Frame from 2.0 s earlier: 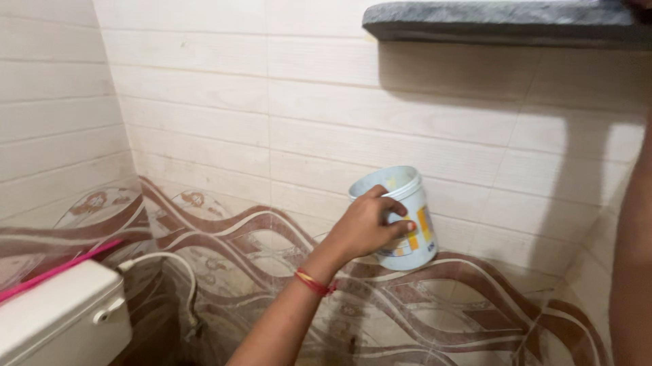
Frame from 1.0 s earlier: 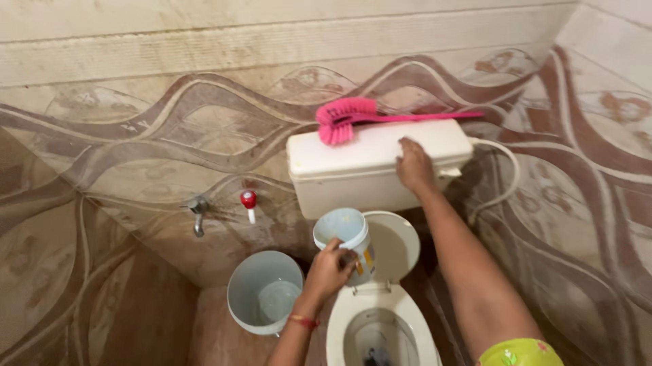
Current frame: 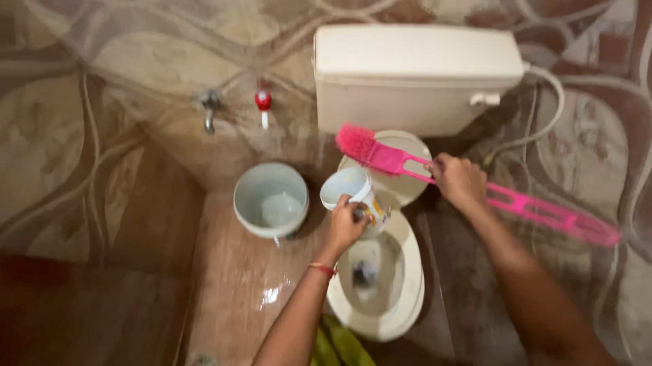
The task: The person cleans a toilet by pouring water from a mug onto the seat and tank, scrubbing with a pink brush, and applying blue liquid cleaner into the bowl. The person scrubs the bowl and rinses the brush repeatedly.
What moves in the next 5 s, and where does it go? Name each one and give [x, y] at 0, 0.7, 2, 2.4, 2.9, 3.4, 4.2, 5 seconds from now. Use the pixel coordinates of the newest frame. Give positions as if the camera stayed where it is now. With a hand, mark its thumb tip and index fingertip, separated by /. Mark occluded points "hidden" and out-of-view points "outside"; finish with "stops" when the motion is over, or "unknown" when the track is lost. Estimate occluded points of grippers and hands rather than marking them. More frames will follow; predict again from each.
small white plastic mug with yellow label: [354, 200] [309, 255] [299, 243] [302, 242] [308, 245] [311, 251] [298, 265] [241, 193]
pink toilet brush: [464, 185] [387, 290] [356, 288] [353, 290] [343, 277] [361, 267] [360, 281] [296, 226]
left hand: [371, 218]/[365, 210] [325, 274]/[320, 262] [313, 270]/[308, 254] [315, 269]/[312, 253] [320, 273]/[316, 256] [322, 282]/[319, 264] [301, 281]/[298, 274] [243, 204]/[238, 202]
right hand: [429, 169]/[437, 167] [391, 320]/[392, 316] [370, 308]/[365, 301] [364, 314]/[359, 304] [338, 295]/[336, 293] [351, 281]/[349, 281] [365, 309]/[358, 303] [309, 268]/[310, 259]

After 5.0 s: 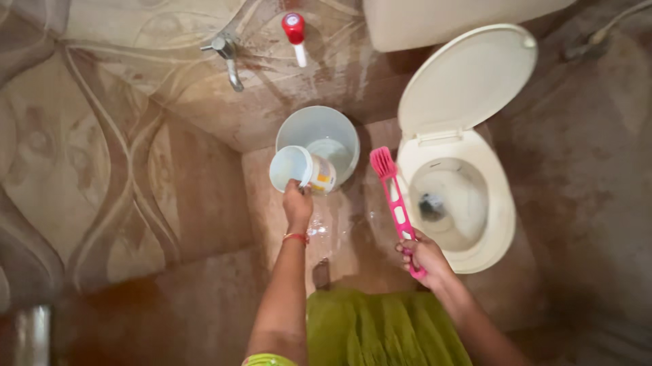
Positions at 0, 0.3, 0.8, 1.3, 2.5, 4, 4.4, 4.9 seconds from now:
small white plastic mug with yellow label: [303, 171] [299, 153] [314, 162] [301, 166] [321, 153] [356, 231] [377, 238] [349, 237]
pink toilet brush: [396, 206] [371, 201] [364, 165] [371, 178] [373, 173] [460, 220] [446, 238] [436, 239]
large pale grey bucket: [319, 142] [319, 142] [319, 142] [313, 169] [321, 161] stops
left hand: [308, 183]/[302, 182] [303, 174]/[299, 170] [306, 181]/[310, 176] [303, 181]/[305, 174] [325, 168]/[321, 164] [364, 243]/[354, 239] [381, 253]/[372, 251] [355, 252]/[346, 251]
right hand: [404, 244]/[402, 234] [367, 226]/[368, 228] [336, 178]/[345, 186] [341, 207]/[350, 202] [360, 222]/[366, 210] [458, 234]/[461, 232] [458, 265]/[454, 264] [449, 258]/[449, 260]

